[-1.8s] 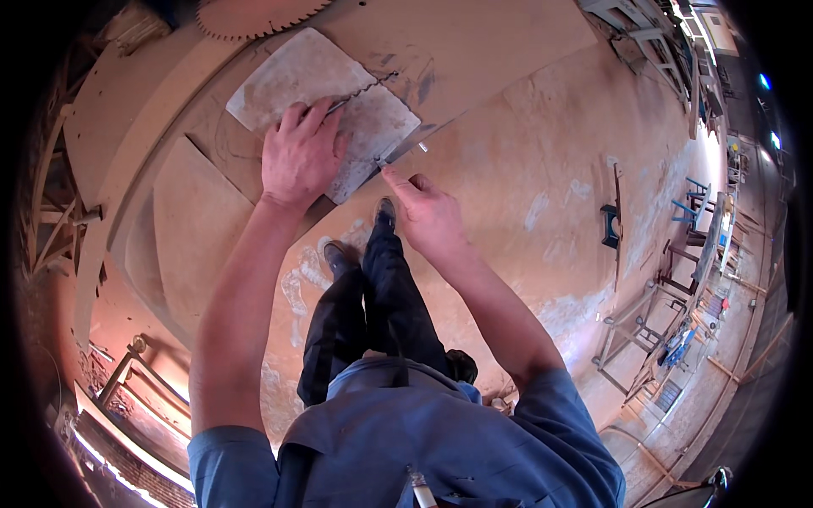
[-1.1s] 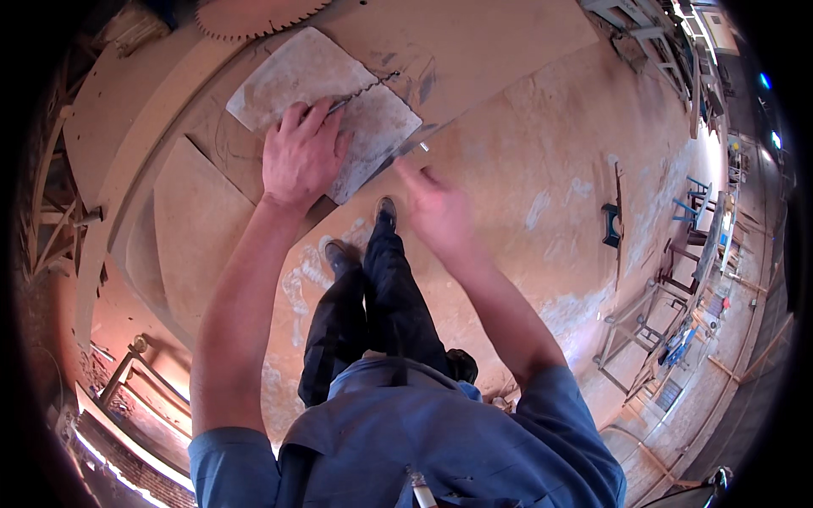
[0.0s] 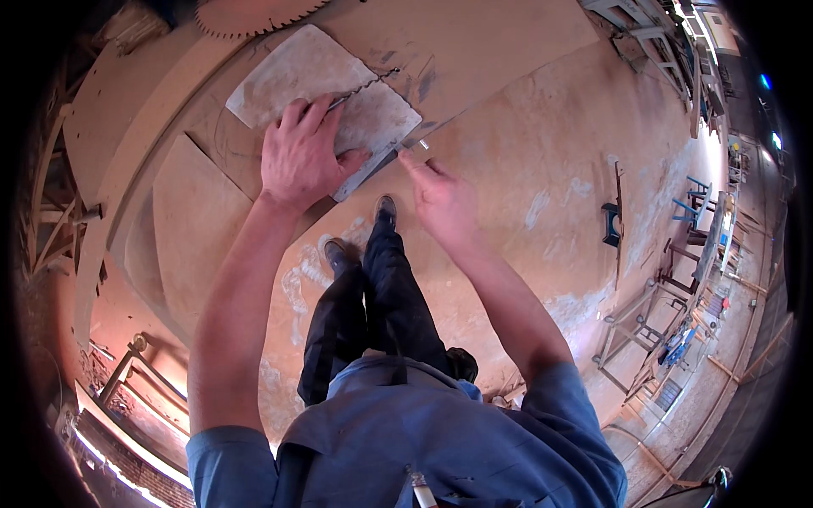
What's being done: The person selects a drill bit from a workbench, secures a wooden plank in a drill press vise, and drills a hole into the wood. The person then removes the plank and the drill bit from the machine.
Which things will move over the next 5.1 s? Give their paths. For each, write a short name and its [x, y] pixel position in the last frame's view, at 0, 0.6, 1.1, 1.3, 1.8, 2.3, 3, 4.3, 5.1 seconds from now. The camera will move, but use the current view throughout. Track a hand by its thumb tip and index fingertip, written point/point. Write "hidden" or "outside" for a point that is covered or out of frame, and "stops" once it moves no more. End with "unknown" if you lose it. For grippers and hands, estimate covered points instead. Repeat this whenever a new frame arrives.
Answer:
long steel auger bit: [354, 90] [354, 92] [352, 93] [353, 90] [353, 92] [352, 94] [353, 90] [250, 258] [253, 411]
square hollow mortise chisel: [399, 150] [409, 145] [379, 166] [369, 180] [369, 181] [393, 153] [391, 155] [333, 340] [304, 410]
left hand: [354, 156]/[338, 109] [353, 155]/[337, 108] [352, 156]/[336, 108] [352, 155]/[337, 108] [353, 155]/[337, 108] [351, 155]/[336, 108] [352, 154]/[338, 108] [303, 325]/[304, 298] [299, 423]/[293, 407]
right hand: [417, 192]/[398, 159] [424, 178]/[411, 149] [400, 199]/[386, 172] [400, 206]/[380, 178] [407, 203]/[387, 176] [416, 184]/[399, 156] [408, 200]/[391, 169] [326, 313]/[314, 321] [322, 406]/[316, 402]

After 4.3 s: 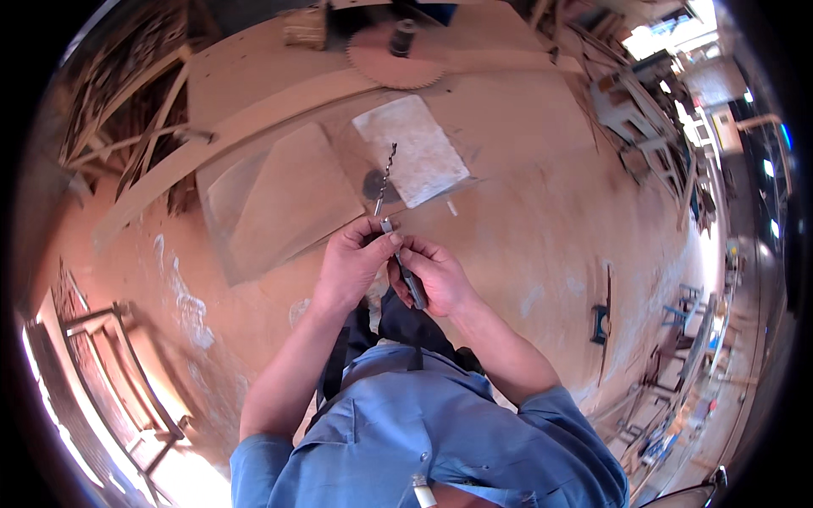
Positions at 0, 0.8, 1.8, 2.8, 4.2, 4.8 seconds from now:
long steel auger bit: [384, 185] [296, 324] outside outside outside outside
square hollow mortise chisel: [404, 264] [339, 342] outside outside outside outside
left hand: [399, 235]/[398, 227] [336, 347]/[333, 335] outside outside outside outside
right hand: [403, 247]/[390, 254] [355, 346]/[349, 343] outside outside outside outside

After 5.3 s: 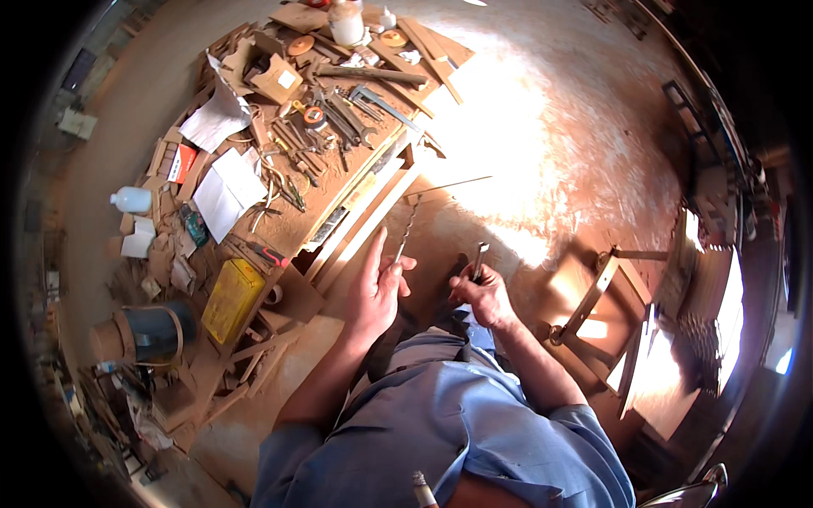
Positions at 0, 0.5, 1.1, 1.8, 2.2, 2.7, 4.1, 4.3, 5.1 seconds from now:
long steel auger bit: [406, 234] [462, 177] [484, 123] [521, 94] [523, 90] [505, 101] [495, 44] [492, 14] [553, 37]
square hollow mortise chisel: [478, 262] [507, 209] [526, 156] [554, 110] [556, 106] [539, 115] [526, 69] [523, 46] [561, 59]
bunch of auger bits: hidden [329, 121] [329, 121] [329, 121] [329, 121] [336, 120] [419, 79] [455, 71] [499, 78]
left hand: [400, 266]/[400, 242] [472, 189]/[472, 183] [485, 109]/[486, 104] [404, 111]/[399, 109] [361, 124]/[355, 125] [363, 122]/[357, 129] [437, 84]/[440, 88] [468, 78]/[472, 83] [515, 79]/[516, 79]
right hand: [453, 281]/[458, 282] [488, 221]/[476, 217] [509, 167]/[503, 164] [541, 118]/[536, 121] [543, 115]/[539, 119] [526, 125]/[522, 129] [510, 75]/[502, 81] [506, 45]/[491, 46] [545, 53]/[538, 55]

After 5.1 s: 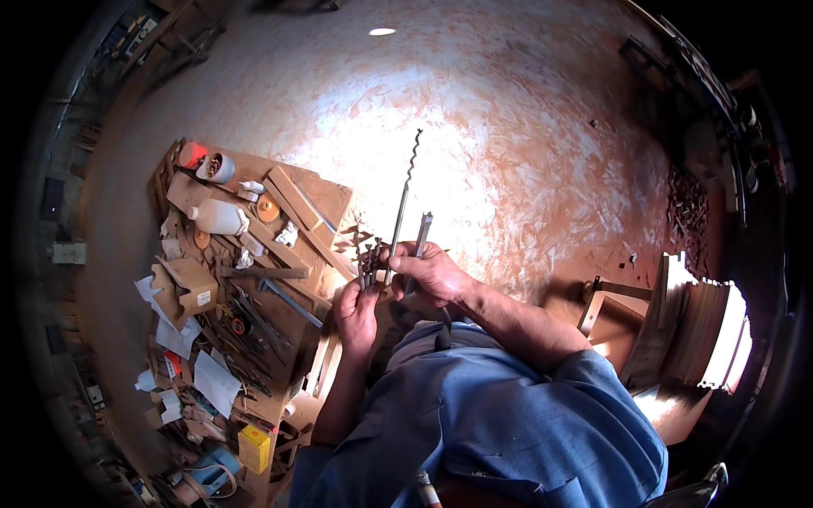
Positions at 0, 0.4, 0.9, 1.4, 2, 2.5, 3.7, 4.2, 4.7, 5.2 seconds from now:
long steel auger bit: [404, 201] [409, 199] [421, 198] [430, 198] [436, 188] [435, 178] [407, 195] [412, 195] [394, 225] hidden
square hollow mortise chisel: [419, 245] [425, 245] [436, 244] [443, 246] [445, 232] [445, 222] [437, 234] [441, 234] [425, 254] [437, 233]
bunch of auger bits: [367, 263] [374, 258] [389, 252] [393, 241] [402, 221] [404, 210] [406, 173] [401, 194] [384, 231] [264, 293]
left hand: [373, 286]/[377, 279] [378, 280]/[385, 273] [390, 276]/[397, 271] [391, 261]/[396, 248] [402, 251]/[408, 246] [402, 244]/[408, 243] [405, 214]/[409, 219] [406, 232]/[409, 228] [404, 252]/[404, 249] [294, 300]/[299, 304]
right hand: [389, 258]/[382, 261] [396, 262]/[384, 258] [408, 260]/[393, 251] [413, 260]/[400, 253] [421, 245]/[406, 235] [421, 232]/[406, 221] [426, 244]/[426, 242] [428, 245]/[426, 244] [417, 272]/[415, 269] [423, 253]/[418, 253]

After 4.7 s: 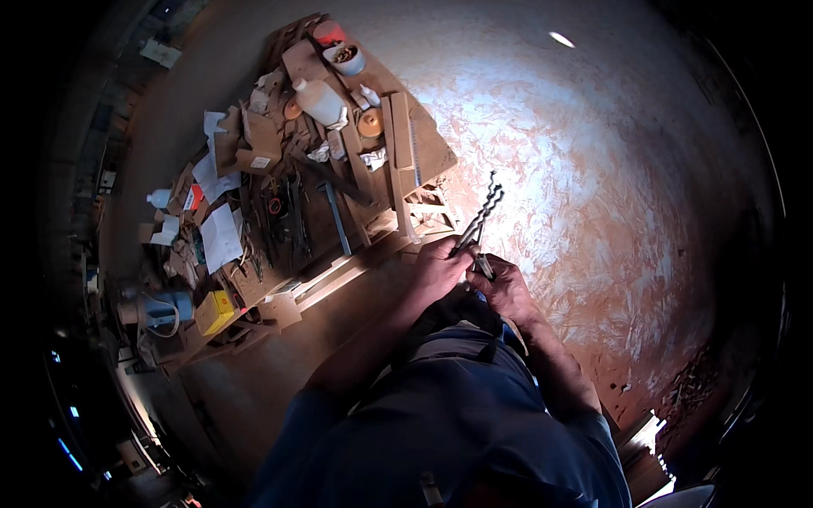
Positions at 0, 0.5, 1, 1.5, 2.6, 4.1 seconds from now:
square hollow mortise chisel: [485, 267] [508, 256] [509, 257] [522, 258] [540, 305] [496, 265]
bunch of auger bits: [471, 229] [319, 199] [306, 202] [307, 196] [307, 196] hidden
slender steel auger bit: hidden [486, 269] [477, 267] [483, 258] [502, 302] [489, 235]
single steel drill bit: hidden hidden hidden [334, 216] [386, 177] [454, 228]
left hand: [470, 252]/[471, 249] [341, 220]/[343, 226] [324, 220]/[321, 228] [336, 214]/[339, 214] [394, 175]/[393, 176] [436, 248]/[445, 240]
right hand: [468, 277]/[468, 273] [483, 263]/[479, 259] [480, 257]/[473, 256] [512, 241]/[497, 234] [526, 290]/[519, 283] [470, 254]/[470, 242]

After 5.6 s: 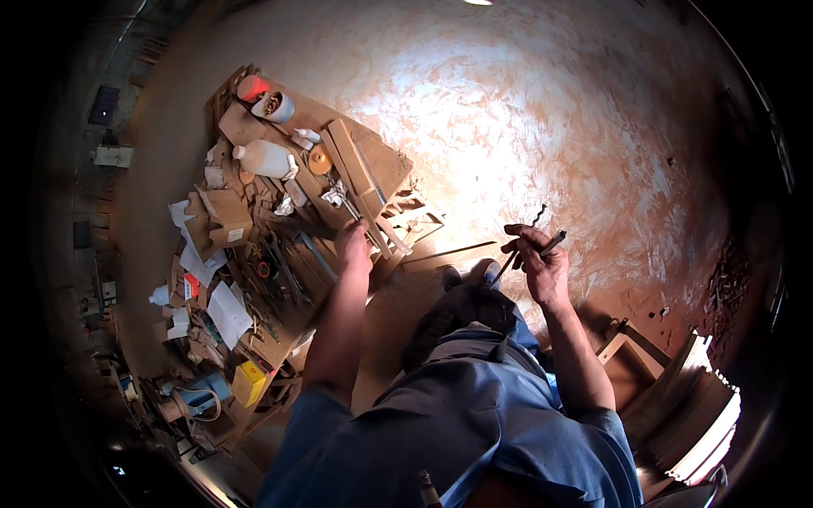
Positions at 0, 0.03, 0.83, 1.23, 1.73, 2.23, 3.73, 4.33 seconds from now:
square hollow mortise chisel: [551, 245] [552, 245] [540, 158] [613, 87] [599, 54] outside outside outside
slender steel auger bit: [518, 245] [519, 247] [515, 155] [580, 76] outside outside outside outside
left hand: [366, 218]/[365, 216] [362, 217]/[361, 216] [498, 193]/[502, 186] [579, 120]/[578, 119] outside outside outside outside
right hand: [523, 240]/[515, 231] [523, 241]/[515, 233] [517, 156]/[503, 144] [600, 83]/[590, 71] [600, 58]/[599, 65] outside outside outside

